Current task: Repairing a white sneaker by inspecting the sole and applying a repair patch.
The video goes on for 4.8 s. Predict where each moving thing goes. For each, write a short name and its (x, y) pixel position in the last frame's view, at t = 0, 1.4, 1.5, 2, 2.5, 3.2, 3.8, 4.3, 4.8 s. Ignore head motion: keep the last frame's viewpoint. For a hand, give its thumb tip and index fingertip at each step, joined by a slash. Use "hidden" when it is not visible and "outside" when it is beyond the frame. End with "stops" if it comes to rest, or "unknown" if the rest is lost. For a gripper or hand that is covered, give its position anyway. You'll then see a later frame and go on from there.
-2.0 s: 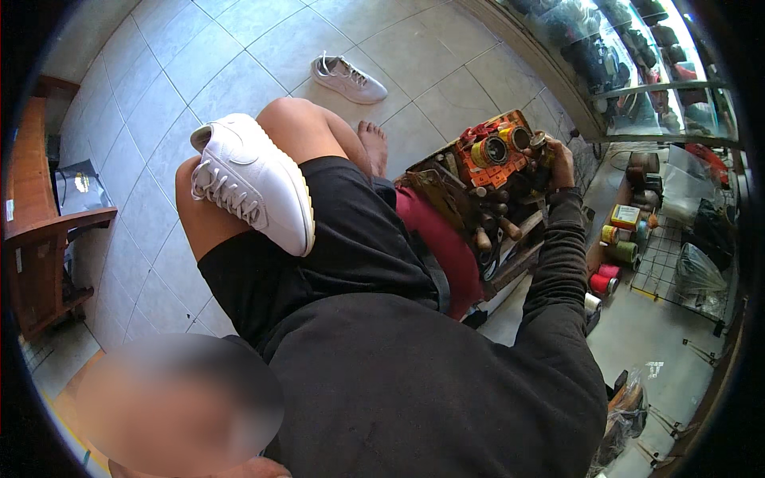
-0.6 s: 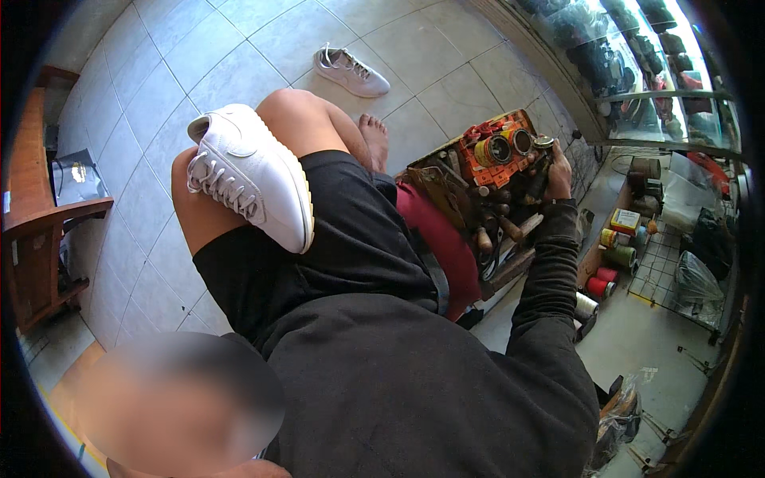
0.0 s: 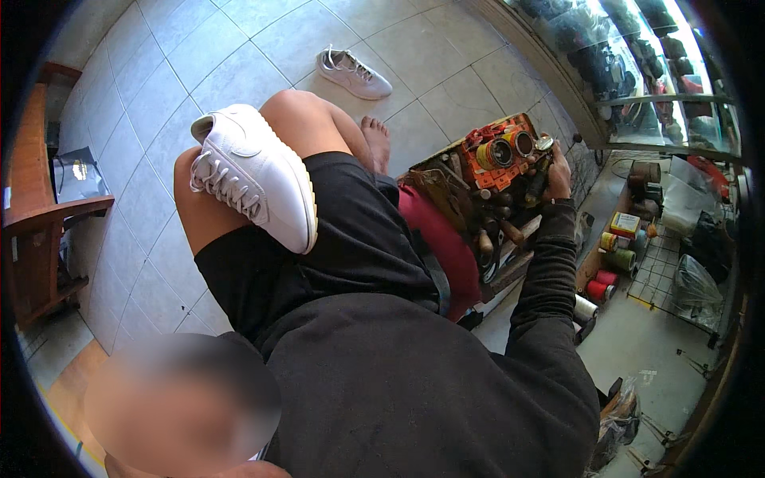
smartphone: hidden hidden hidden hidden hidden hidden (274, 448) (277, 456) (240, 477)
thin stick tool: hidden (552, 143) (557, 143) (557, 146) (572, 145) (542, 153) (525, 190) hidden hidden
right hand: (557, 142)/(539, 136) (536, 135)/(542, 137) (536, 137)/(545, 139) (537, 144)/(543, 149) (556, 141)/(556, 145) (534, 150)/(537, 148) (522, 202)/(527, 191) (522, 172)/(530, 162) (348, 209)/(340, 169)

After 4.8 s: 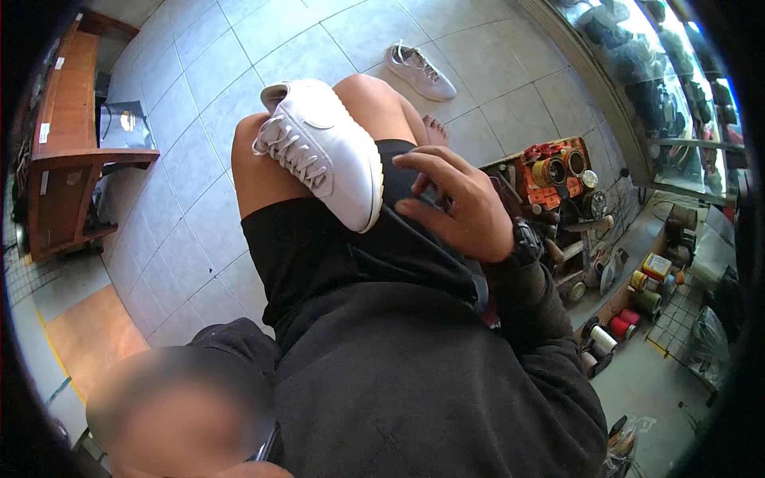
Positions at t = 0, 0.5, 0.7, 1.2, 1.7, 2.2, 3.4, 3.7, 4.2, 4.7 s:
white sneaker: (324, 151) (324, 151) (324, 151) (324, 151) (324, 151) (324, 151) (321, 152) (323, 152) (342, 148) (343, 183)
smartphone: (265, 446) (246, 434) (249, 433) (251, 436) (251, 436) (246, 432) (248, 449) (251, 452) (257, 452) (250, 438)
right hand: (413, 197)/(413, 157) (429, 171)/(442, 174) (426, 175)/(437, 177) (381, 221)/(406, 193) (377, 222)/(402, 185) (433, 200)/(421, 194) (381, 224)/(400, 153) (380, 226)/(397, 137) (429, 185)/(438, 112) (444, 177)/(424, 91)

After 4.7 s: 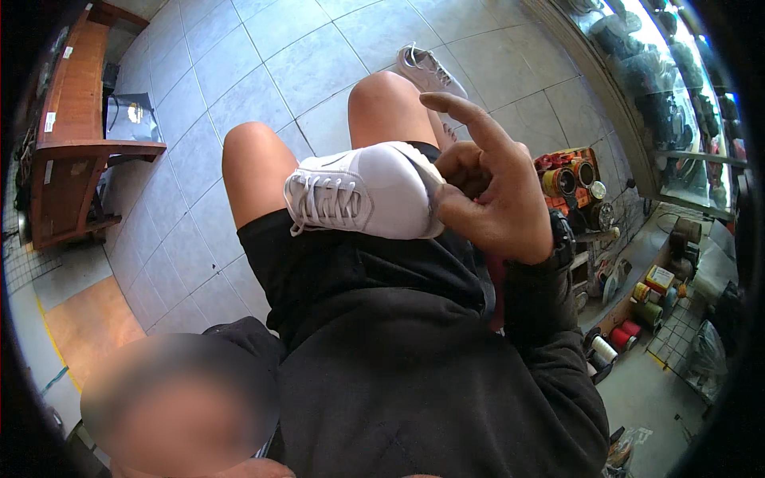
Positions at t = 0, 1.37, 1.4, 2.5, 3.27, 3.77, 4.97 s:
white sneaker: (362, 191) (376, 183) (376, 183) (385, 184) stops
smartphone: (264, 451) (369, 443) (370, 444) hidden hidden hidden hidden
right hand: (462, 189)/(445, 99) (455, 174)/(449, 115) (454, 172)/(447, 114) (598, 196)/(603, 188) (602, 197)/(606, 197) (592, 177)/(595, 174) (597, 181)/(600, 177)

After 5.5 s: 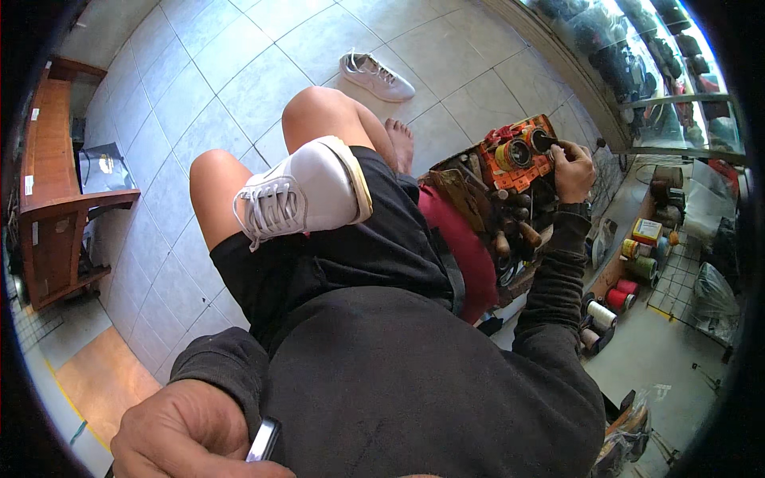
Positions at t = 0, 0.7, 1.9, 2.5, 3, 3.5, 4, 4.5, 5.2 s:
white sneaker: (306, 191) (306, 191) (306, 191) (306, 191) (306, 191) (306, 191) (306, 191) (318, 181) (336, 232)
black rubber patch: (549, 142) (548, 145) (547, 143) (556, 143) (557, 141) (559, 132) (399, 122) (404, 109) (352, 108)
smartphone: (263, 441) (269, 448) (315, 477) (306, 471) (298, 465) (287, 461) (283, 458) (275, 451) (302, 434)
right hand: (557, 145)/(562, 142) (556, 146)/(560, 144) (560, 144)/(560, 145) (564, 152)/(567, 144) (562, 144)/(568, 139) (569, 142)/(566, 129) (382, 193)/(416, 110) (394, 156)/(410, 99) (371, 152)/(364, 85)

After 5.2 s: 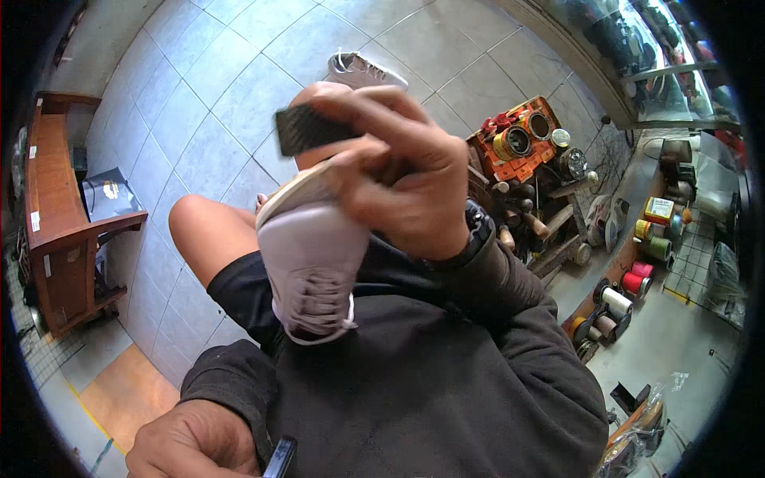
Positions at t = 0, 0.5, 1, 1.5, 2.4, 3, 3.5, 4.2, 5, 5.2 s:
white sneaker: (313, 257) (328, 267) (335, 225) (330, 233) (302, 220) stops
black rubber patch: (313, 127) (338, 171) (381, 119) (380, 120) (578, 118) (573, 122) (570, 117) (562, 117) (553, 118) (552, 119)
smartphone: (280, 458) (283, 452) (284, 373) (284, 412) (263, 440) (243, 457) (220, 463) outside outside outside
right hand: (343, 169)/(322, 100) (348, 233)/(337, 146) (382, 151)/(384, 110) (380, 146)/(382, 115) (580, 125)/(584, 116) (577, 128)/(578, 122) (575, 122)/(575, 115) (570, 121)/(569, 115) (565, 123)/(565, 116) (564, 124)/(563, 117)

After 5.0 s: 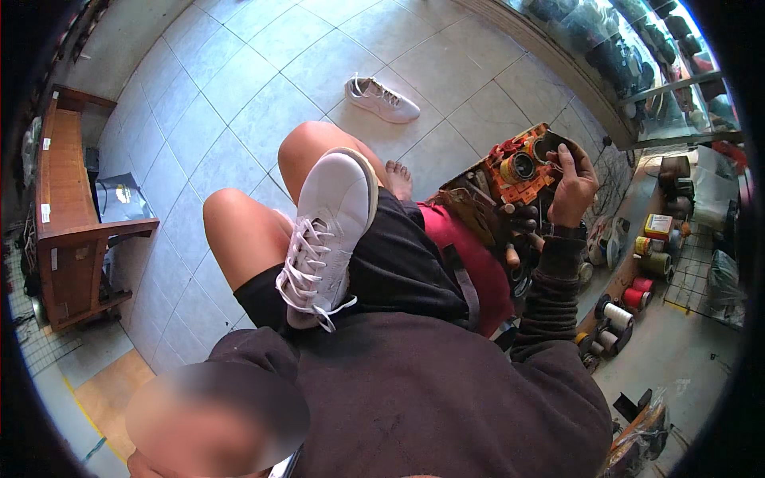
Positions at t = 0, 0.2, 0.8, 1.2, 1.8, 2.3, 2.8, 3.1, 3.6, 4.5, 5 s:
black rubber patch: (553, 142) (552, 143) (548, 135) (542, 133) (538, 138) (540, 138) (580, 138) (572, 134) (563, 128) (543, 132) (505, 144)
smartphone: (283, 467) (285, 466) (285, 467) (283, 467) (284, 462) (289, 464) (293, 460) (291, 470) (285, 463) (255, 459) hidden
right hand: (564, 147)/(564, 140) (563, 148)/(562, 141) (560, 142)/(559, 133) (554, 140)/(553, 130) (549, 144)/(550, 133) (551, 145)/(553, 133) (588, 149)/(589, 142) (582, 144)/(582, 137) (574, 138)/(574, 130) (555, 140)/(554, 130) (517, 149)/(516, 140)

